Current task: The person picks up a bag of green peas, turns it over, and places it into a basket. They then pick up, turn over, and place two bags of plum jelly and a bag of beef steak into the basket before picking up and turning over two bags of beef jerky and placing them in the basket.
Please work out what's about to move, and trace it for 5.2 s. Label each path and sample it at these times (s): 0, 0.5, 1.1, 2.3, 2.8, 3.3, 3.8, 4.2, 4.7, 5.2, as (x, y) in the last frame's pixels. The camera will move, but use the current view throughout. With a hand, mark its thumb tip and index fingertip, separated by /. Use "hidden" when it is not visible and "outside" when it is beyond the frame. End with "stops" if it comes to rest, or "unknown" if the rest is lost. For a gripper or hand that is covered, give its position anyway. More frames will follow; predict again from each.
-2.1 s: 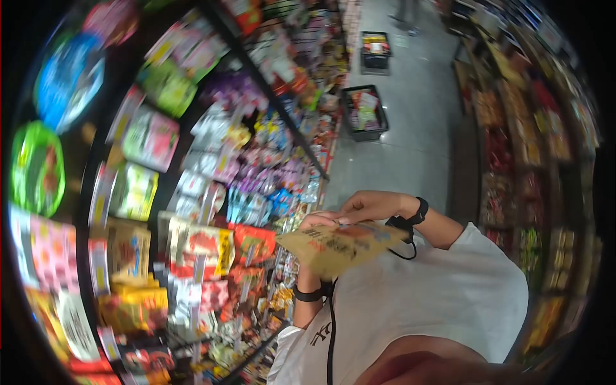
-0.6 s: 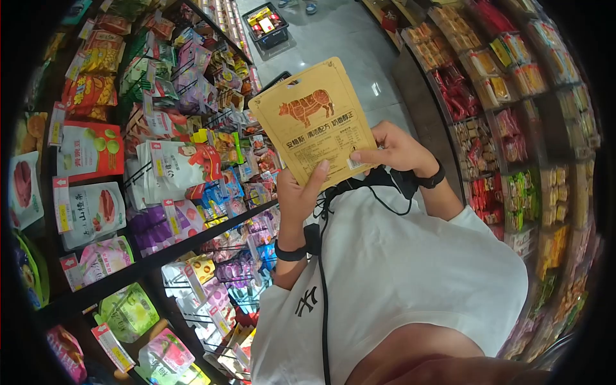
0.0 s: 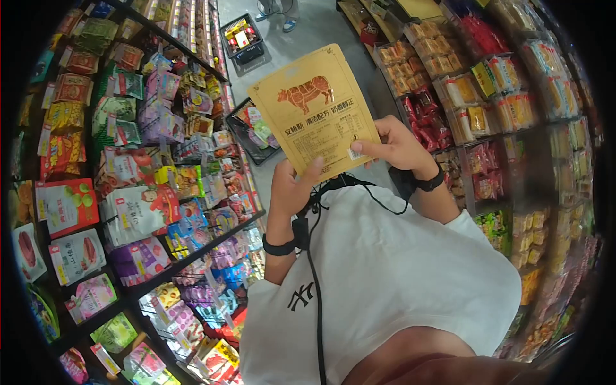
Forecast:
tan beef steak crisps bag: (315, 115) (334, 77) (241, 32) outside outside (212, 6) (202, 18) (198, 25) (194, 31) (185, 49)
left hand: (318, 161)/(322, 157) (295, 110)/(309, 104) unknown
right hand: (355, 146)/(351, 148) (367, 103)/(361, 109) (266, 43)/(269, 52) outside outside outside/(244, 1) (230, 5)/(232, 11) (226, 11)/(228, 17) (219, 17)/(220, 25) (210, 36)/(214, 41)

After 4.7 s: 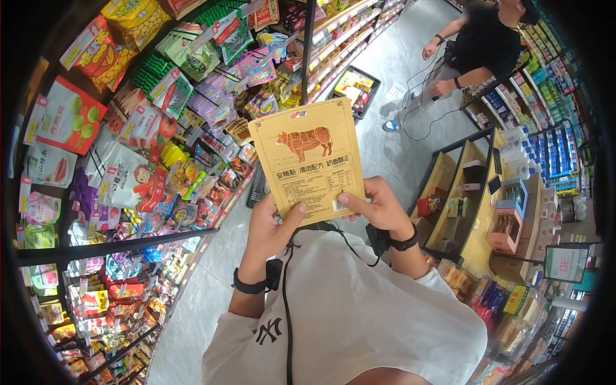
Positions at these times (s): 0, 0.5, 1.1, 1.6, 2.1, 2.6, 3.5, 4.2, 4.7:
tan beef steak crisps bag: (309, 163) (280, 168) (209, 181) (261, 106) (288, 94) (280, 103) (246, 126) (276, 131) (364, 106)
left hand: (303, 205)/(302, 192) (275, 209)/(274, 196) (227, 217)/(222, 206) (265, 140)/(248, 128) (299, 121)/(294, 115) (297, 134)/(292, 130) (263, 160)/(265, 147) (301, 164)/(303, 149) (387, 139)/(384, 125)
right hand: (341, 198)/(333, 197) (310, 203)/(309, 203) (255, 204)/(246, 167) (284, 132)/(272, 132) (318, 112)/(310, 110) (314, 116)/(307, 115) (290, 170)/(271, 141) (321, 153)/(304, 145) (398, 129)/(388, 116)

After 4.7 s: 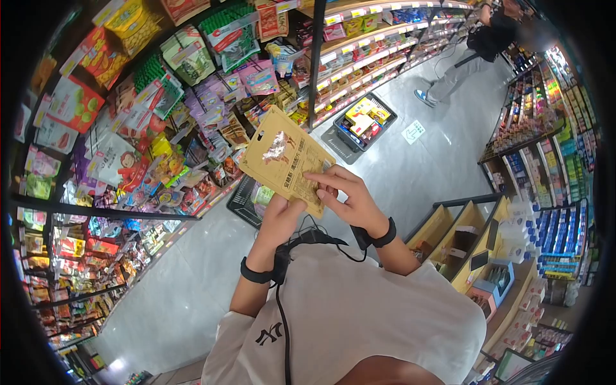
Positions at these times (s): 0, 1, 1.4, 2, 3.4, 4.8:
tan beef steak crisps bag: (287, 160) (273, 145) (284, 144) (295, 141) (297, 142) (278, 167)
left hand: (305, 203)/(309, 185) (293, 188)/(299, 165) (304, 184)/(309, 162) (320, 178)/(324, 161) (328, 186)/(330, 171) (260, 197)/(253, 193)
right hand: (323, 194)/(310, 178) (308, 187)/(295, 165) (324, 183)/(309, 162) (339, 184)/(324, 163) (340, 189)/(326, 170) (282, 182)/(277, 175)

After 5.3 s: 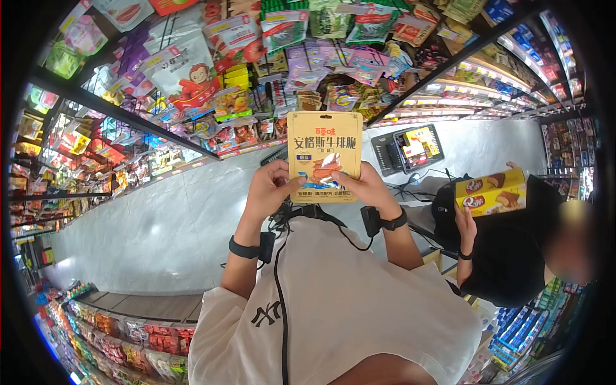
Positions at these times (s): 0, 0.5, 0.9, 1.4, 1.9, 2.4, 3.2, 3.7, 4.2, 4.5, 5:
tan beef steak crisps bag: (324, 157) (325, 141) (325, 169) (303, 165) stops
left hand: (303, 181)/(296, 178) (288, 197)/(285, 194) (302, 213)/(302, 208) (296, 221)/(299, 216) (280, 230)/(279, 219) (221, 320)/(218, 309) (178, 294)/(177, 286) (130, 258)/(131, 252) (108, 266)/(109, 260) (86, 264)/(87, 259) (68, 242)/(70, 238)
right hand: (335, 175)/(330, 168) (327, 140)/(328, 141) (323, 164)/(326, 167) (323, 170)/(330, 173) (344, 164)/(343, 168) (279, 208)/(282, 212) (197, 217)/(200, 219) (164, 183)/(166, 184) (128, 196)/(130, 198) (98, 195)/(99, 197) (75, 188)/(76, 189)

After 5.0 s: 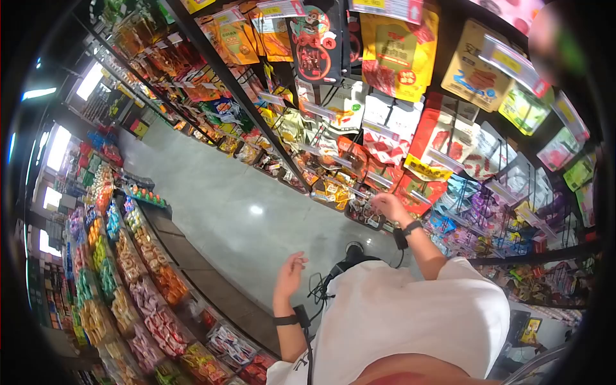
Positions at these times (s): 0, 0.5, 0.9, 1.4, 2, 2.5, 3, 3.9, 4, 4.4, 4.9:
black beef jerky bag: (316, 41) (316, 41) (316, 41) (311, 38) (288, 52) (269, 101) (236, 173) (325, 372) outside outside outside
left hand: (301, 259)/(305, 253) (261, 215)/(268, 210) (247, 190)/(255, 188) (281, 180)/(288, 178) (267, 177)/(276, 176) (247, 181)/(256, 181) (241, 190)/(251, 183) (313, 362)/(336, 350) (317, 372)/(341, 365) outside outside/(435, 380)
right hand: (374, 201)/(371, 203) (310, 159)/(307, 158) (328, 115)/(337, 103) (301, 76)/(314, 67) (297, 88)/(295, 90) (279, 135)/(278, 135) (250, 188)/(254, 192) (301, 374)/(316, 361) (297, 380)/(321, 375) outside outside

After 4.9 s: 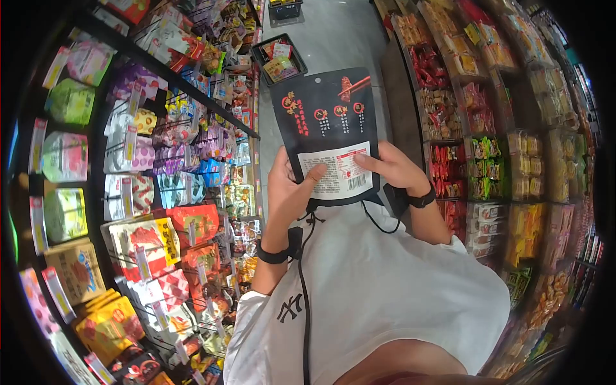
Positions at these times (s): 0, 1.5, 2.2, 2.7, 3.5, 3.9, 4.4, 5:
black beef jerky bag: (327, 137) outside outside outside outside outside outside outside
left hand: (326, 166)/(310, 145) outside outside outside outside outside outside outside
right hand: (357, 157)/(344, 155) (406, 1)/(399, 8) outside outside outside outside outside outside

